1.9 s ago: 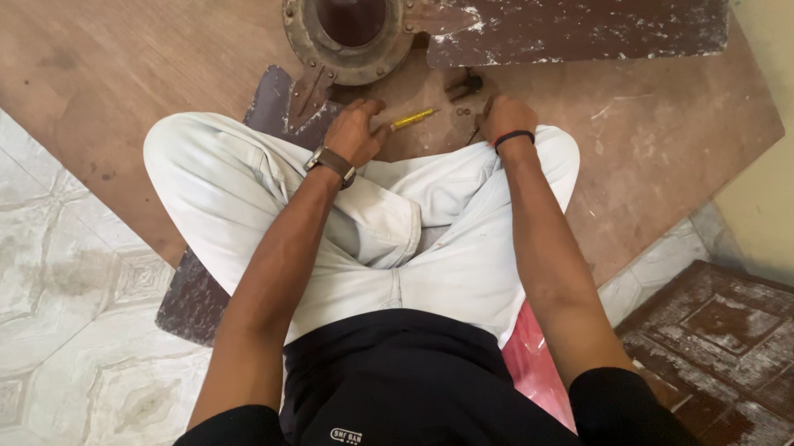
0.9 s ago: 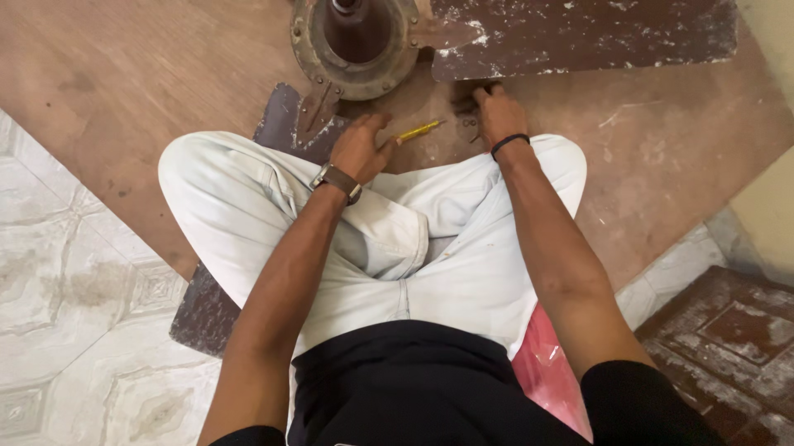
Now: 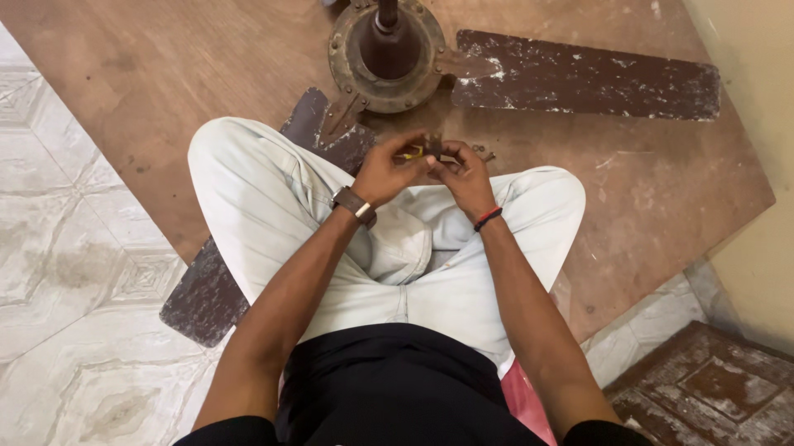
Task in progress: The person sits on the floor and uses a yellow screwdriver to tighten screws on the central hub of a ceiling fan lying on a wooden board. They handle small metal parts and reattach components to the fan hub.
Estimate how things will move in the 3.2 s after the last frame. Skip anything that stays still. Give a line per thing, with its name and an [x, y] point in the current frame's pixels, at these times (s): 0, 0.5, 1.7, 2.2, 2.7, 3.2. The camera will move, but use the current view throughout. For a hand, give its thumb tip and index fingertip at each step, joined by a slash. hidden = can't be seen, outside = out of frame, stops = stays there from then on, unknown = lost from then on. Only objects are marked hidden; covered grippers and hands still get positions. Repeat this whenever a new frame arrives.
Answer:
metal shackle with black rubber roller: [433, 147] [419, 151] hidden outside outside outside
left hand: [430, 163]/[422, 133] [423, 149]/[413, 136] [386, 112]/[381, 92] stops
right hand: [433, 162]/[435, 146] [429, 163]/[427, 147] outside outside outside outside

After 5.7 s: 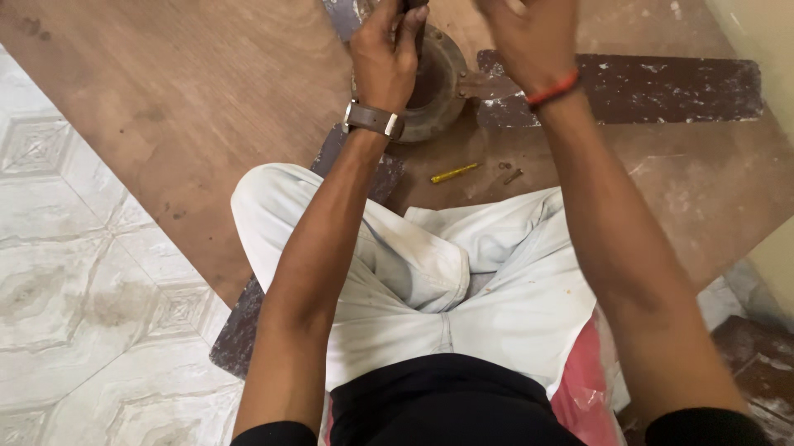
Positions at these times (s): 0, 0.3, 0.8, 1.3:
left hand: [417, 8]/outside [415, 10]/[411, 9] [410, 17]/[409, 26] [427, 11]/[422, 15]

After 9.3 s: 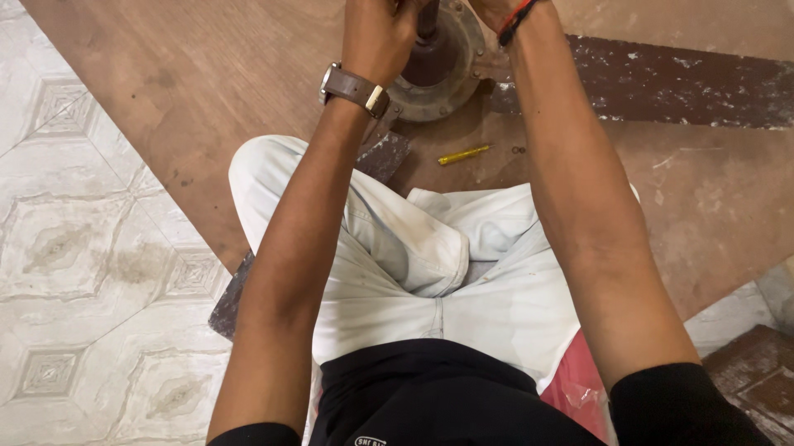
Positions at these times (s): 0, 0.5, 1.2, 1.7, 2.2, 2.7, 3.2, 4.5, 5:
left hand: outside outside outside outside outside [435, 118]/[432, 95] [441, 160]/[439, 142] [417, 132]/[421, 130] [426, 143]/[425, 119]

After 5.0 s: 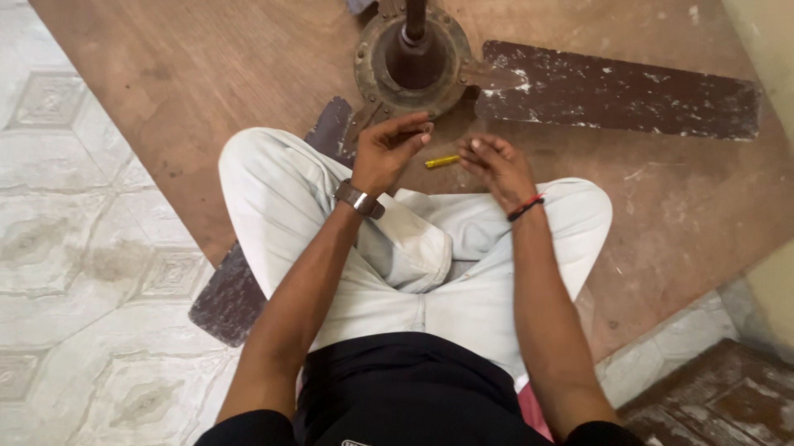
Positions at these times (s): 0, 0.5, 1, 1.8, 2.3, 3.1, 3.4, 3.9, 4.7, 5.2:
small metal nut: hidden [474, 138] [474, 137] hidden hidden hidden hidden [448, 110] hidden hidden
left hand: [424, 138]/[424, 115] [439, 146]/[436, 129] [437, 139]/[439, 124] [415, 127]/[419, 114] [405, 145]/[406, 138] [405, 150]/[411, 146] [406, 151]/[413, 151] [402, 147]/[406, 142] [395, 145]/[398, 143] [396, 145]/[398, 143]
right hand: [480, 149]/[475, 143] [485, 143]/[475, 138] [483, 143]/[473, 137] [457, 141]/[458, 137] [465, 146]/[466, 138] [419, 158]/[417, 138] [418, 157]/[416, 143] [452, 126]/[447, 105] [412, 15]/[426, 29] [410, 12]/[428, 38]

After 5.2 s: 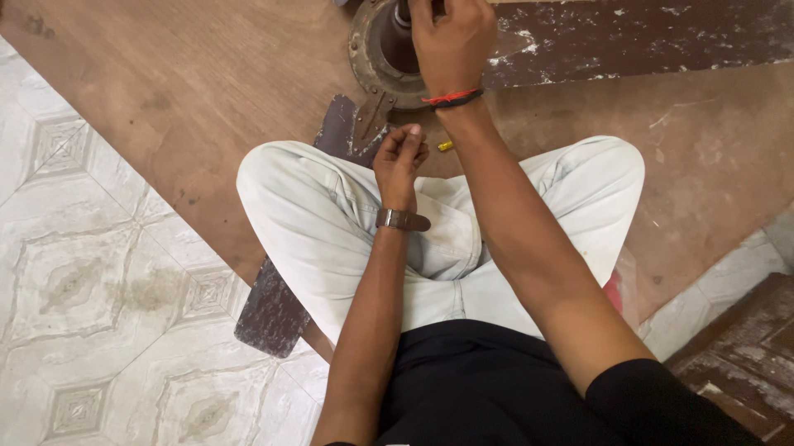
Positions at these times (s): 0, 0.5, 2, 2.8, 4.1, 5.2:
small metal nut: hidden hidden hidden hidden [448, 58] [428, 73]
left hand: [414, 131]/[416, 129] [417, 132]/[419, 131] [426, 137]/[429, 140] [483, 130]/[484, 109] [389, 84]/[407, 83] [415, 92]/[417, 68]
right hand: outside/[439, 12] outside [482, 118]/[482, 116] [495, 125]/[487, 122] [454, 69]/[444, 45] [432, 87]/[430, 62]

